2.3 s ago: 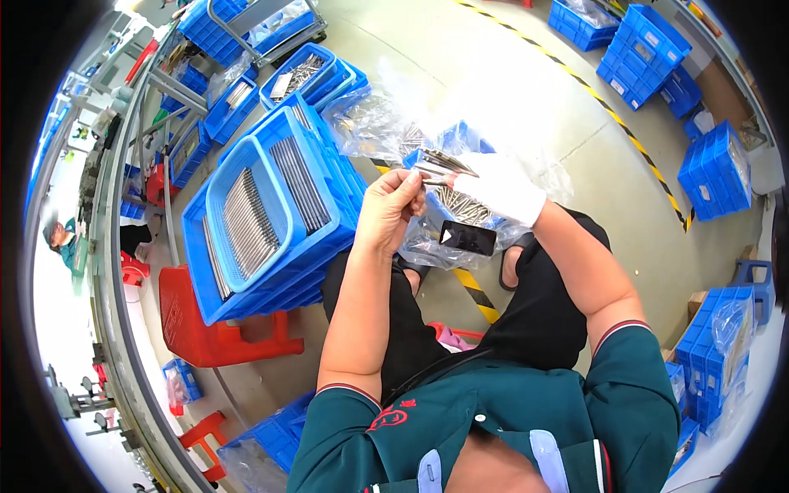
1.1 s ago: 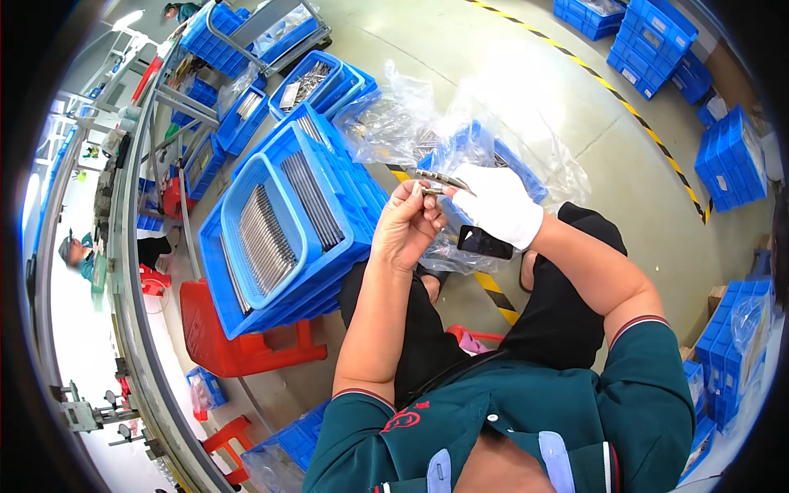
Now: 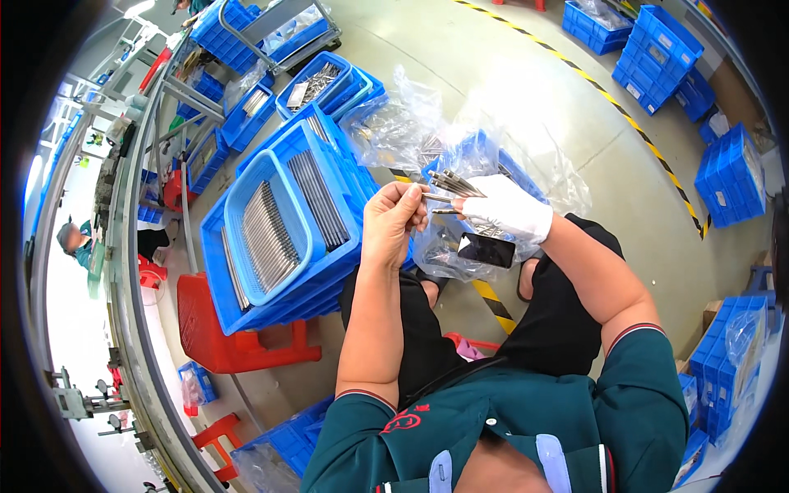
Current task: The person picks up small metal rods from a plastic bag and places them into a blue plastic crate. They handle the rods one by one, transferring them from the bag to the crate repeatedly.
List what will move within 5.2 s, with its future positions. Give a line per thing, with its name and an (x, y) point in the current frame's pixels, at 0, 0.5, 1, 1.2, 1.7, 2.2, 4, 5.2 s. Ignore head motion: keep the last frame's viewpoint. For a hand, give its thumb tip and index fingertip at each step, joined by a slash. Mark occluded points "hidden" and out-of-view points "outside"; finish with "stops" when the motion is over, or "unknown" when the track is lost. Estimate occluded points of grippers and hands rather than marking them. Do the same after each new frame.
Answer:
bundle of small metal rods: (454, 190) (455, 195) (452, 194) (443, 202) (445, 204) (441, 213) (432, 212) (439, 177)
left hand: (416, 186)/(424, 191) (420, 195)/(423, 197) (403, 189)/(408, 195) (410, 188)/(416, 195) (427, 200)/(425, 201) (411, 194)/(414, 196) (398, 173)/(413, 184) (434, 184)/(449, 174)
right hand: (456, 203)/(460, 214) (455, 210)/(462, 218) (452, 204)/(460, 223) (446, 210)/(457, 231) (443, 215)/(459, 219) (444, 226)/(454, 236) (440, 232)/(452, 243) (433, 163)/(430, 176)

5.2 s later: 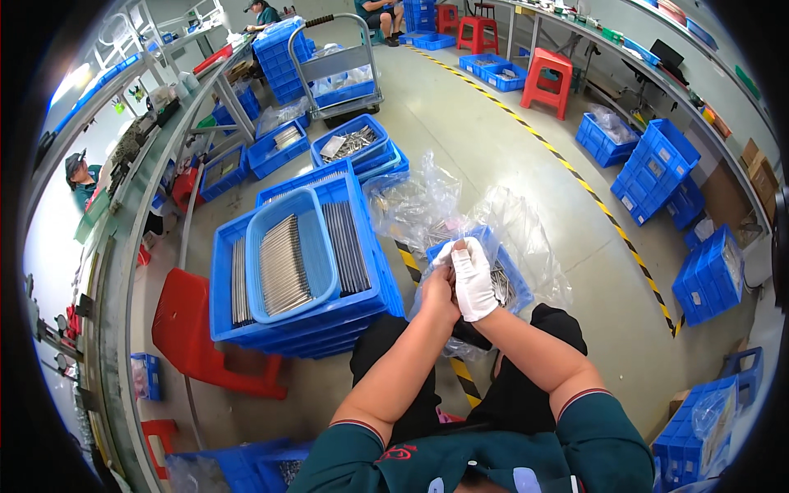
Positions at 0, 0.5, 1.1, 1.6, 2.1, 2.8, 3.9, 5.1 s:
bundle of small metal rods: (454, 256) (443, 286) (437, 287) (460, 262) (466, 261) (467, 264) (459, 271) (456, 280)
left hand: (445, 262)/(459, 256) (436, 247)/(428, 252) (431, 247)/(426, 251) (419, 241)/(428, 254) (431, 251)/(438, 261) (440, 261)/(443, 267) (445, 265)/(438, 272) (439, 270)/(439, 275)
right hand: (457, 243)/(451, 253) (454, 275)/(450, 289) (439, 295)/(433, 304) (460, 274)/(457, 283) (466, 274)/(472, 285) (467, 278)/(471, 281) (460, 282)/(465, 284) (457, 291)/(466, 299)

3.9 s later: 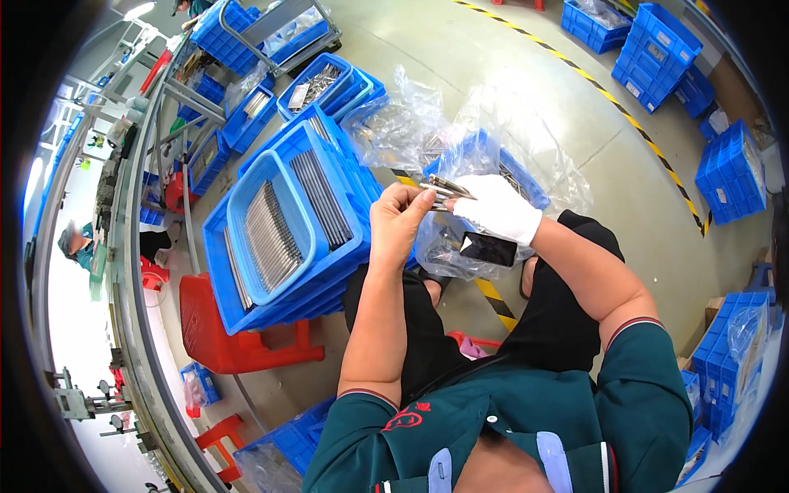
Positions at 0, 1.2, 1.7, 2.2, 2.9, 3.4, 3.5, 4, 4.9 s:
bundle of small metal rods: (448, 192) (445, 205) (442, 210) (446, 222) (444, 212) (445, 217) (444, 216) (446, 214) (443, 225)
left hand: (428, 190)/(424, 199) (421, 198)/(425, 203) (420, 192)/(421, 198) (428, 209)/(424, 214) (422, 193)/(426, 198) (421, 201)/(424, 203) (422, 199)/(426, 200) (409, 190)/(412, 190) (420, 201)/(424, 201)
right hand: (450, 205)/(459, 206) (447, 218)/(462, 224) (445, 221)/(459, 230) (445, 229)/(464, 237) (446, 219)/(463, 230) (447, 226)/(462, 232) (446, 224)/(462, 231) (447, 224)/(464, 230) (443, 234)/(461, 240)

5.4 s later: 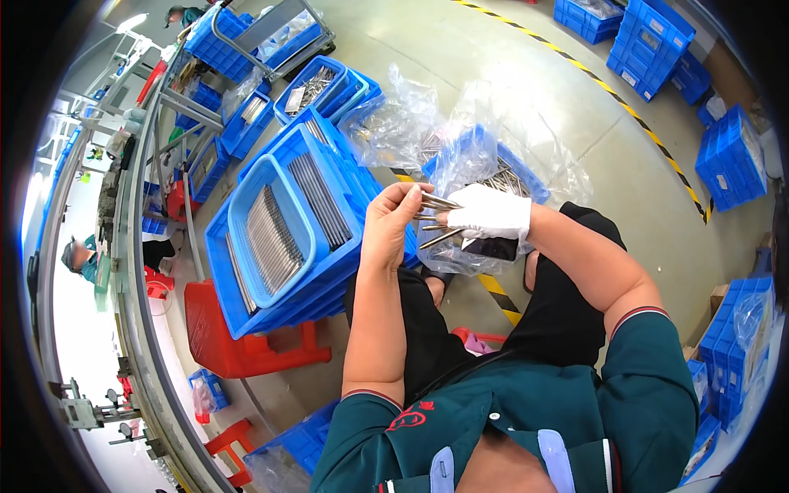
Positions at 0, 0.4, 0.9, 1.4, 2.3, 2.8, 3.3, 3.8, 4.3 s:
bundle of small metal rods: (440, 213) (442, 182) (269, 188) (251, 203) (250, 212) (252, 210) (246, 215) (248, 213) (249, 204)
left hand: (419, 190)/(427, 190) (400, 181)/(406, 184) (460, 205)/(455, 207) (452, 201)/(456, 190) (452, 205)/(455, 194) (449, 206)/(449, 191) (451, 203)/(452, 192) (455, 210)/(453, 202) (442, 214)/(438, 215)
right hand: (440, 223)/(458, 231) (444, 187)/(449, 201) (284, 196)/(291, 186) (259, 196)/(260, 194) (253, 199)/(256, 199) (257, 196)/(260, 195) (252, 201)/(254, 202) (255, 199)/(255, 202) (385, 82)/(385, 78)

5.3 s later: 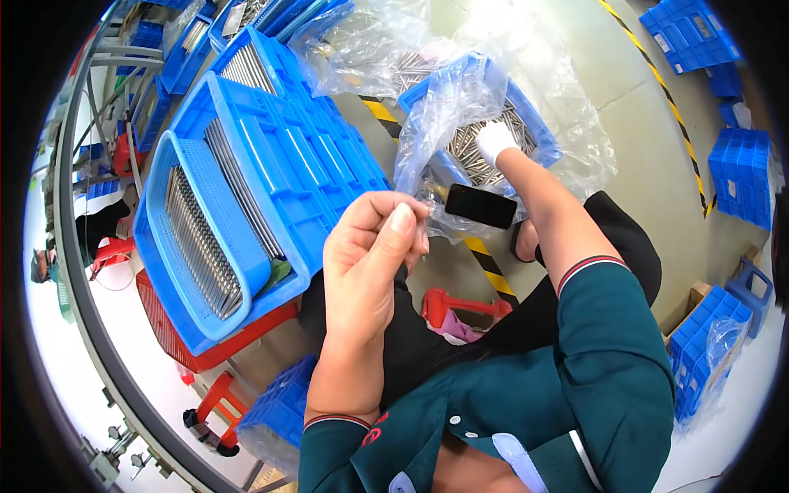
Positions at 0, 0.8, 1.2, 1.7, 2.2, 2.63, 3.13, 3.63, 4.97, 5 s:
bundle of small metal rods: hidden hidden hidden (490, 141) (454, 111) (466, 162) (444, 167) (407, 166) (409, 185) (409, 187)
left hand: (403, 207)/(421, 211) (394, 222)/(410, 226) (401, 225)/(419, 227) (402, 213)/(421, 216) (400, 173)/(418, 178) (438, 182)/(460, 185) (428, 181)/(437, 197) (388, 193)/(410, 180) (359, 195)/(376, 188) (362, 198)/(378, 190)
right hand: (487, 139)/(488, 139) (487, 152)/(490, 150) (488, 146)/(490, 147) (498, 145)/(498, 147) (487, 139)/(498, 149) (500, 182)/(508, 173) (487, 193)/(495, 178) (452, 189)/(464, 174) (443, 209)/(469, 195) (445, 212)/(471, 197)

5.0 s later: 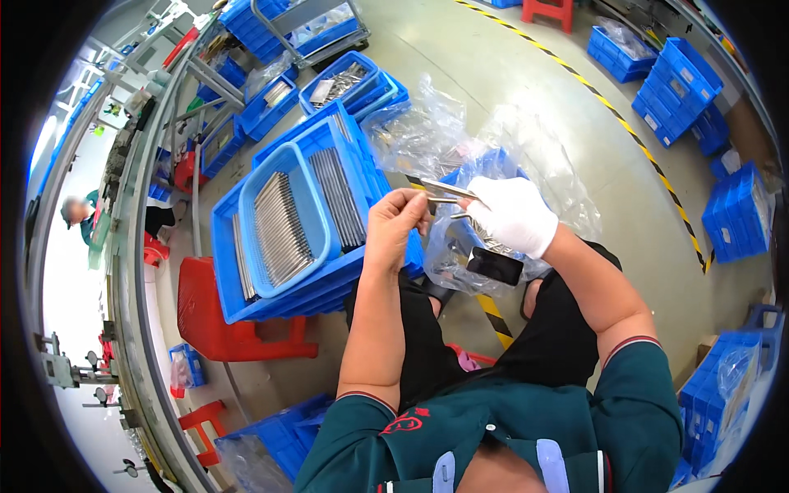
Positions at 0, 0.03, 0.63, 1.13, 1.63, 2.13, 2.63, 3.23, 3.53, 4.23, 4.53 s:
bundle of small metal rods: (450, 195) (450, 196) (449, 197) (452, 192) (454, 195) (451, 208) (453, 216) (451, 211) (450, 213) (454, 224) (455, 223)
right hand: (467, 205)/(482, 205) (468, 206)/(483, 205) (468, 207)/(477, 207) (467, 204)/(477, 205) (467, 204)/(477, 207) (463, 213)/(473, 219) (464, 220)/(477, 224) (461, 217)/(472, 221) (464, 214)/(475, 221) (467, 225)/(485, 233) (466, 224)/(482, 232)

